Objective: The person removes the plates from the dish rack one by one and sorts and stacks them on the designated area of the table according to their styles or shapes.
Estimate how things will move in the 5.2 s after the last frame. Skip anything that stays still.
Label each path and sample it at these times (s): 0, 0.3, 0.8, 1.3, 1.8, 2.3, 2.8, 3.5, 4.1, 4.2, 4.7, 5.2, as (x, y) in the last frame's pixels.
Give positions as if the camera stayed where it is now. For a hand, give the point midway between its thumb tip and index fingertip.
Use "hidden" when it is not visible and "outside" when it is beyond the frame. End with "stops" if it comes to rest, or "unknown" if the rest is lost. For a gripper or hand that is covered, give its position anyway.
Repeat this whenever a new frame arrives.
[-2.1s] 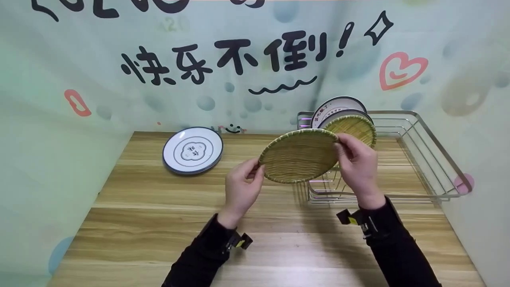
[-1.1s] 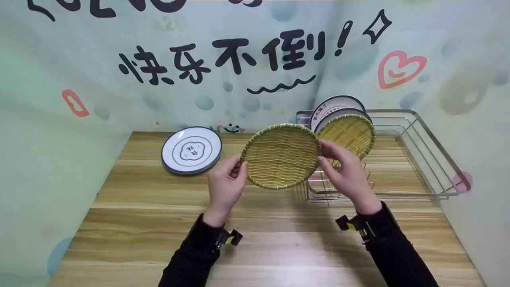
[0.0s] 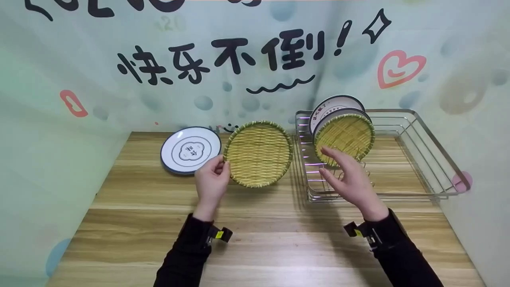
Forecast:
left hand: (227, 155) (227, 155) (229, 156) (229, 156) (231, 156) (233, 155) (236, 155) (236, 161) (236, 154) (237, 154) (239, 157) (242, 162)
right hand: (320, 154) (322, 157) (328, 159) (332, 159) (340, 159) (341, 159) (345, 156) (350, 145) (353, 138) (354, 136) (355, 130) (357, 123)

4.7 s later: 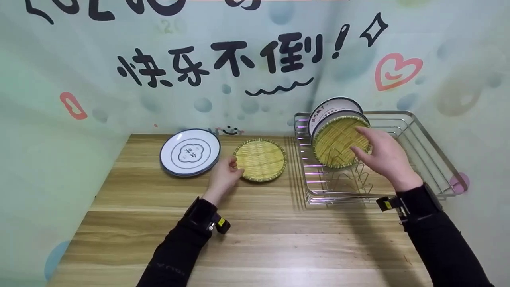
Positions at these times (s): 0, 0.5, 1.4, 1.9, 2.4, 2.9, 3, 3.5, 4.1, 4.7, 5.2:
round woven bamboo plate: (343, 142) (343, 142) (343, 142) (341, 142) (341, 142) (341, 142) (340, 142) (341, 142) (342, 142) (342, 134) (339, 125)
left hand: (238, 159) (241, 164) (250, 173) (254, 174) (260, 173) (265, 173) (266, 172) (270, 171) (275, 173) (278, 168) (279, 161)
right hand: (353, 132) (355, 125) (355, 119) (350, 117) (345, 114) (344, 114) (344, 114) (346, 114) (350, 115) (356, 105) (356, 96)

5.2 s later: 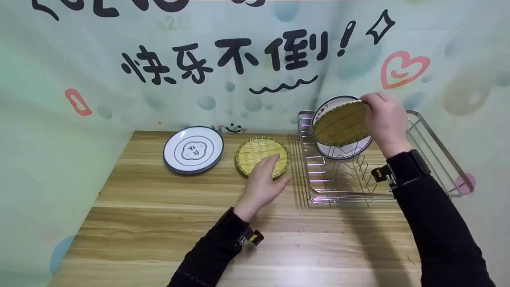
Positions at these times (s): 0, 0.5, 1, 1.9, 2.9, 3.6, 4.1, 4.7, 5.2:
round woven bamboo plate: (343, 124) (338, 122) (328, 124) (308, 135) (298, 140) (292, 141) (285, 141) (274, 141) (268, 142)
left hand: (283, 160) (281, 157) (278, 153) (274, 145) (265, 145) (259, 147) (252, 146) (243, 147) (240, 148)
right hand: (361, 95) (360, 93) (354, 96) (335, 106) (326, 111) (319, 117) (321, 122) (327, 130) (332, 134)

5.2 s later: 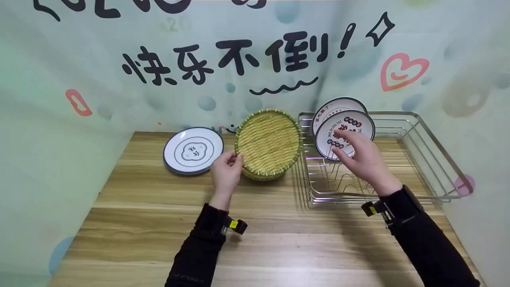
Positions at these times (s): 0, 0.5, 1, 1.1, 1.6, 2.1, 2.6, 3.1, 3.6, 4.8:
round woven bamboo plate: (269, 143) (263, 146) (261, 149) (261, 149) (262, 150) (262, 150) (262, 154) stops
left hand: (241, 149) (238, 152) (238, 154) (238, 153) (239, 152) (240, 153) (242, 155) stops
right hand: (333, 135) (340, 136) (349, 137) (351, 137) (354, 133) (355, 130) (353, 128) (352, 128) (351, 125) (351, 119)

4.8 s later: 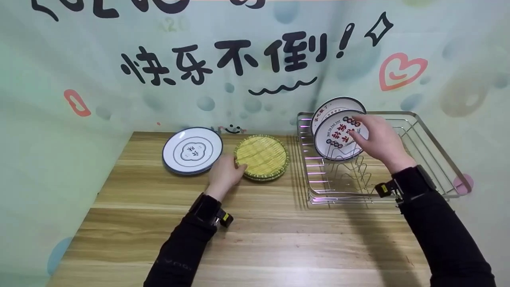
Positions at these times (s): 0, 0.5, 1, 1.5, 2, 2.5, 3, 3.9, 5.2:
white plate with red Chinese characters: (343, 135) (343, 135) (343, 135) (343, 135) (343, 135) (343, 136) (344, 138) (346, 126) (334, 121)
left hand: (240, 158) (241, 160) (247, 166) (252, 172) (259, 176) (265, 178) (270, 178) (276, 172) (277, 159)
right hand: (350, 119) (350, 117) (351, 114) (350, 112) (346, 111) (348, 110) (350, 111) (362, 101) (363, 96)

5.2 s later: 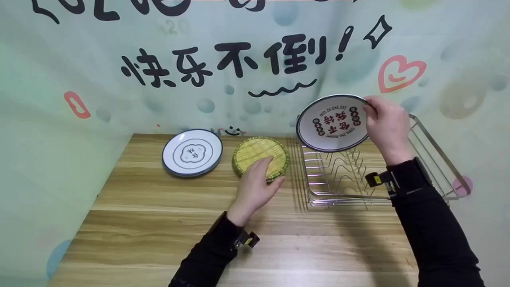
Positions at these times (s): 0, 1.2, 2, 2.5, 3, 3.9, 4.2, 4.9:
white plate with red Chinese characters: (334, 123) (309, 143) (299, 151) (290, 154) (279, 152) (249, 147) (241, 146) (219, 144)
left hand: (277, 161) (276, 148) (264, 150) (256, 149) (244, 148) (218, 147) (210, 148) (195, 150)
right hand: (362, 98) (339, 119) (328, 129) (321, 137) (317, 143) (329, 151) (331, 153) (338, 155)

